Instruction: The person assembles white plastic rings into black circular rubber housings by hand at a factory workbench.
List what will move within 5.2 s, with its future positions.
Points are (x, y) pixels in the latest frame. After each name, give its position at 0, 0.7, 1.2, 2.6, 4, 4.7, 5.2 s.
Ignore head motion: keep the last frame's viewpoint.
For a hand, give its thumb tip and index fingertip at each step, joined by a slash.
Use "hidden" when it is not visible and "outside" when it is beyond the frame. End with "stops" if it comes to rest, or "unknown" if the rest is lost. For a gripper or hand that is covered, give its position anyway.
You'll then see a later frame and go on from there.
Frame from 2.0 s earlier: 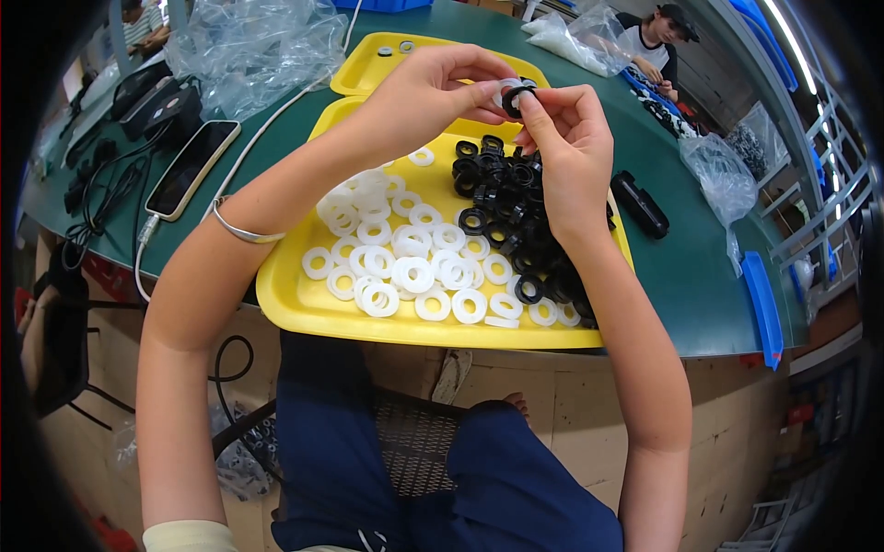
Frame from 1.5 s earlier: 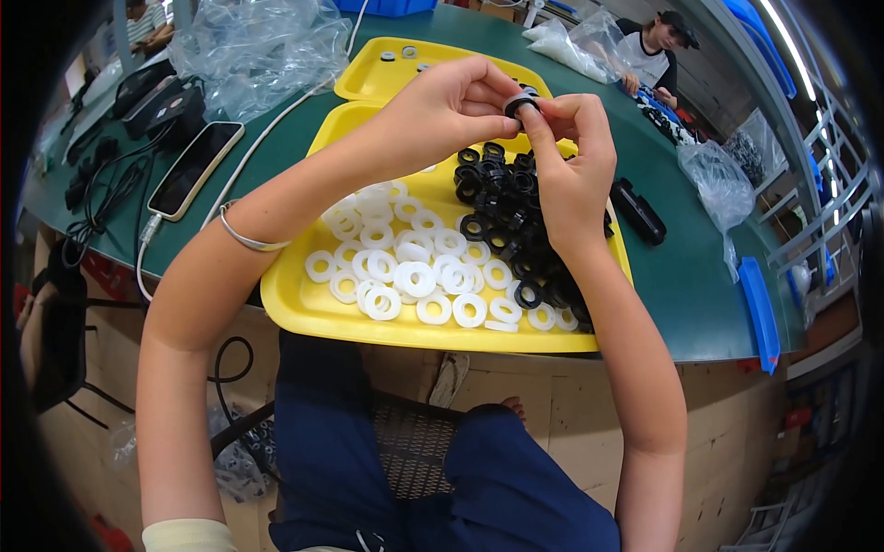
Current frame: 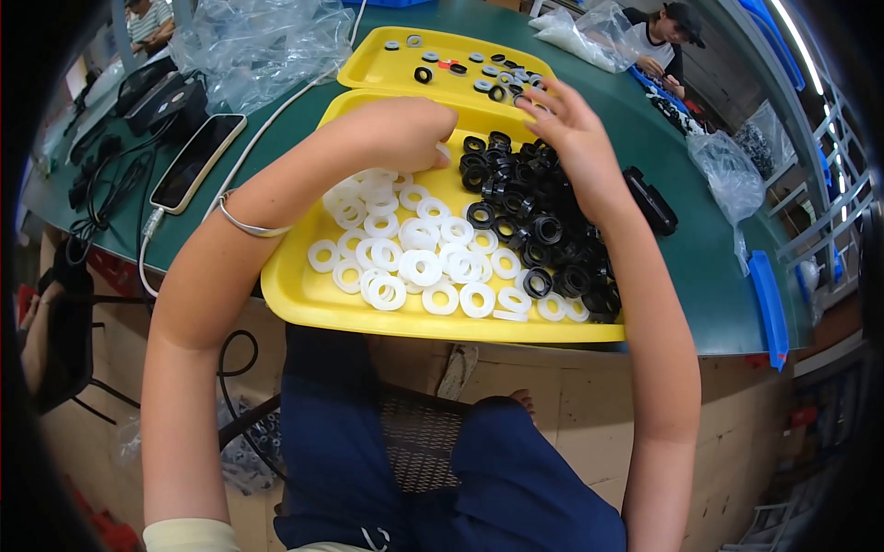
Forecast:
white plastic ring: (443, 152) (498, 90) (513, 85) hidden hidden hidden hidden
black rubber housing: hidden (532, 103) (537, 97) (505, 118) hidden hidden hidden
left hand: (433, 158)/(428, 140) (498, 94)/(506, 79) (511, 85)/(496, 95) (485, 121)/(500, 110) (415, 142)/(402, 136) (449, 140)/(437, 134) (448, 127)/(454, 127)
right hand: (541, 104)/(549, 79) (533, 104)/(528, 91) (532, 101)/(540, 94) (504, 129)/(523, 124) (478, 147)/(477, 129) (480, 151)/(472, 151) (478, 150)/(473, 142)

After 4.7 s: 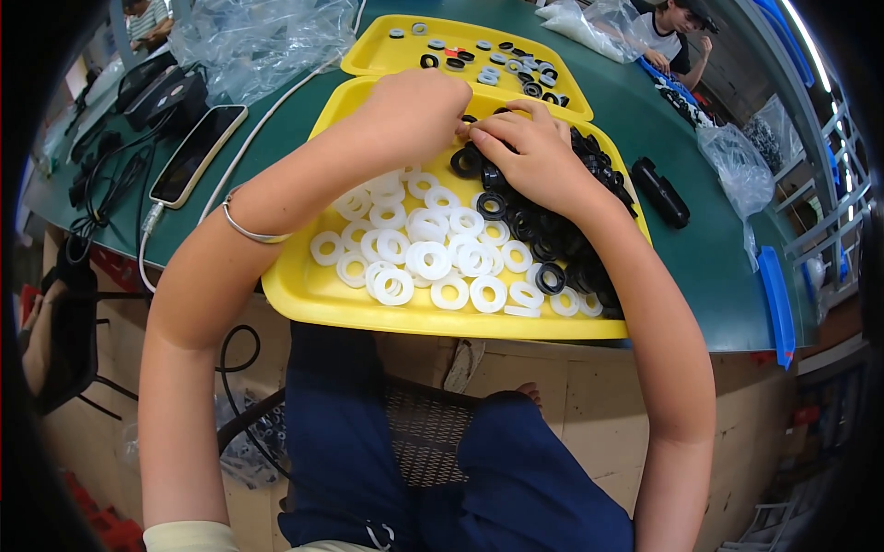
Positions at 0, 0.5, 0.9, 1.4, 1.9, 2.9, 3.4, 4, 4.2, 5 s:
white plastic ring: hidden hidden (482, 97) (500, 95) (502, 89) (525, 84) (533, 69) (524, 71) (536, 65) (533, 80)
black rubber housing: hidden hidden hidden (524, 90) (523, 93) (533, 94) (529, 77) (524, 79) (537, 74) (526, 86)
left hand: (453, 126)/(441, 121) (452, 114)/(459, 114) (488, 93)/(491, 92) (498, 98)/(494, 90) (511, 87)/(516, 80) (543, 97)/(534, 88) (520, 75)/(526, 63) (523, 84)/(531, 64) (533, 73)/(528, 52) (508, 75)/(521, 64)
right hand: (486, 138)/(478, 138) (484, 137)/(478, 129) (492, 116)/(497, 109) (520, 97)/(527, 102) (506, 102)/(534, 90) (515, 101)/(551, 95) (518, 95)/(534, 89) (517, 100)/(526, 103) (536, 86)/(540, 77) (521, 101)/(529, 97)

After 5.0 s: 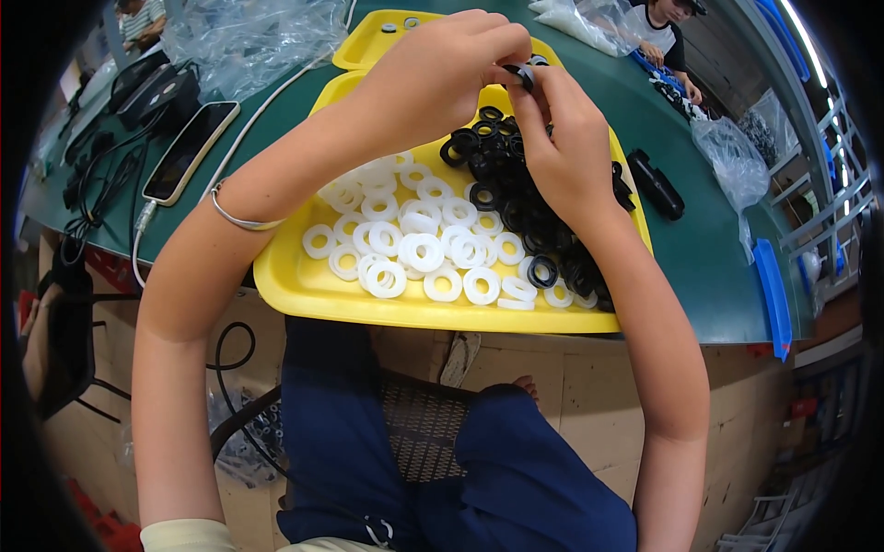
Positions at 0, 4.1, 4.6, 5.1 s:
dark mesh chair with armrests: (423, 428) (423, 428) (423, 428) (406, 435)
left hand: (501, 66)/(514, 56) (415, 191)/(402, 110) (180, 474)/(157, 457) (208, 489)/(201, 500)

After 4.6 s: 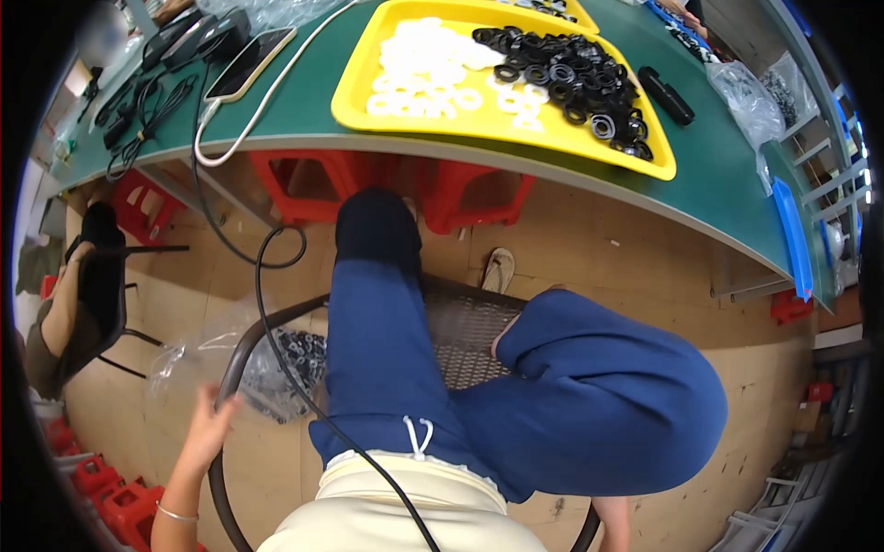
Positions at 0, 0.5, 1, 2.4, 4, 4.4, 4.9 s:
dark mesh chair with armrests: (463, 338) (452, 338) (487, 380) (449, 318) stops
left hand: (213, 382)/(190, 367) (240, 404)/(231, 419) (249, 415)/(239, 423) (162, 159)/(155, 128) outside outside (628, 10)/outside
right hand: (605, 463)/(602, 449) (573, 472)/(571, 465) (573, 483)/(571, 482) (709, 193)/(701, 188) outside outside outside

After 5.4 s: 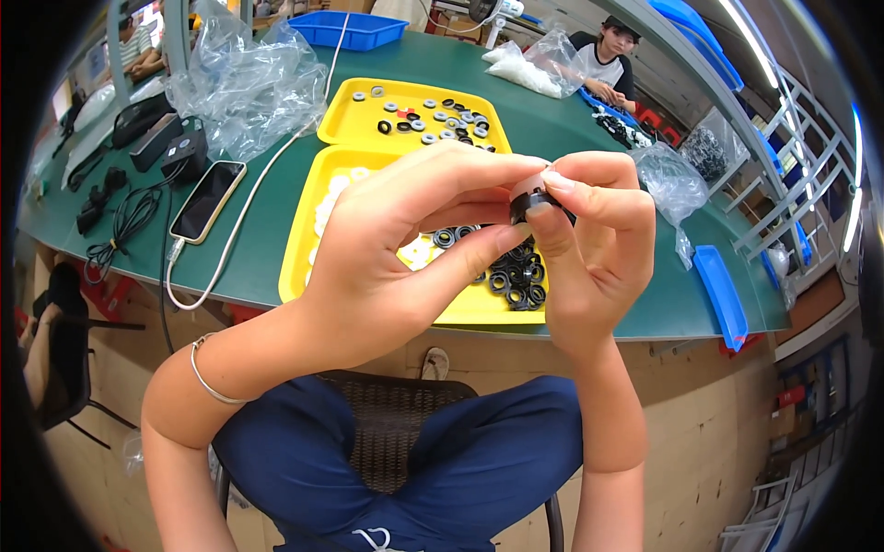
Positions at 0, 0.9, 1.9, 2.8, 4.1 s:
white plastic ring: (530, 185) (513, 183) hidden hidden hidden
black rubber housing: (536, 207) (514, 197) hidden hidden hidden
white plastic ring: hidden hidden hidden (377, 194) (481, 173)
black rubber housing: hidden hidden hidden (455, 187) (501, 179)
left hand: (502, 242)/(534, 165) (478, 210)/(503, 143) (369, 218)/(377, 197) (375, 208)/(375, 190) (479, 189)/(493, 161)
right hand: (515, 212)/(551, 188) (500, 203)/(532, 178) (454, 179)/(462, 150) (456, 185)/(454, 179) (505, 180)/(506, 169)

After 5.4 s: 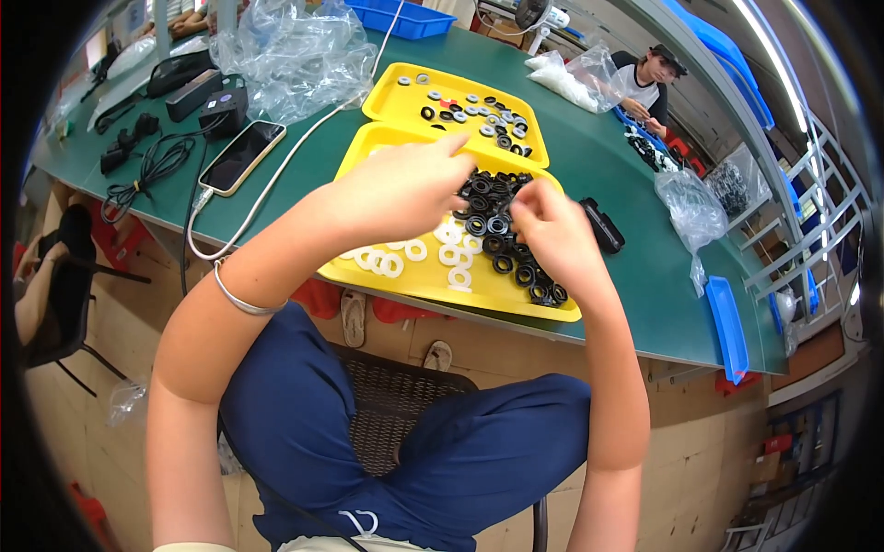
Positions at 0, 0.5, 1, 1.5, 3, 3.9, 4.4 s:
white plastic ring: hidden hidden (430, 175) (482, 156) (522, 143) hidden hidden
black rubber housing: hidden hidden (446, 173) (514, 152) (516, 151) hidden hidden
left hand: (456, 193)/(458, 170) (418, 192)/(420, 180) (428, 178)/(423, 175) (480, 164)/(489, 141) (500, 163)/(513, 143) (404, 184)/(413, 177) (417, 209)/(416, 196)
right hand: (515, 207)/(521, 207) (478, 176)/(469, 155) (450, 186)/(450, 178) (522, 147)/(518, 151) (518, 165)/(530, 153) (537, 165)/(538, 168) (521, 167)/(520, 137)

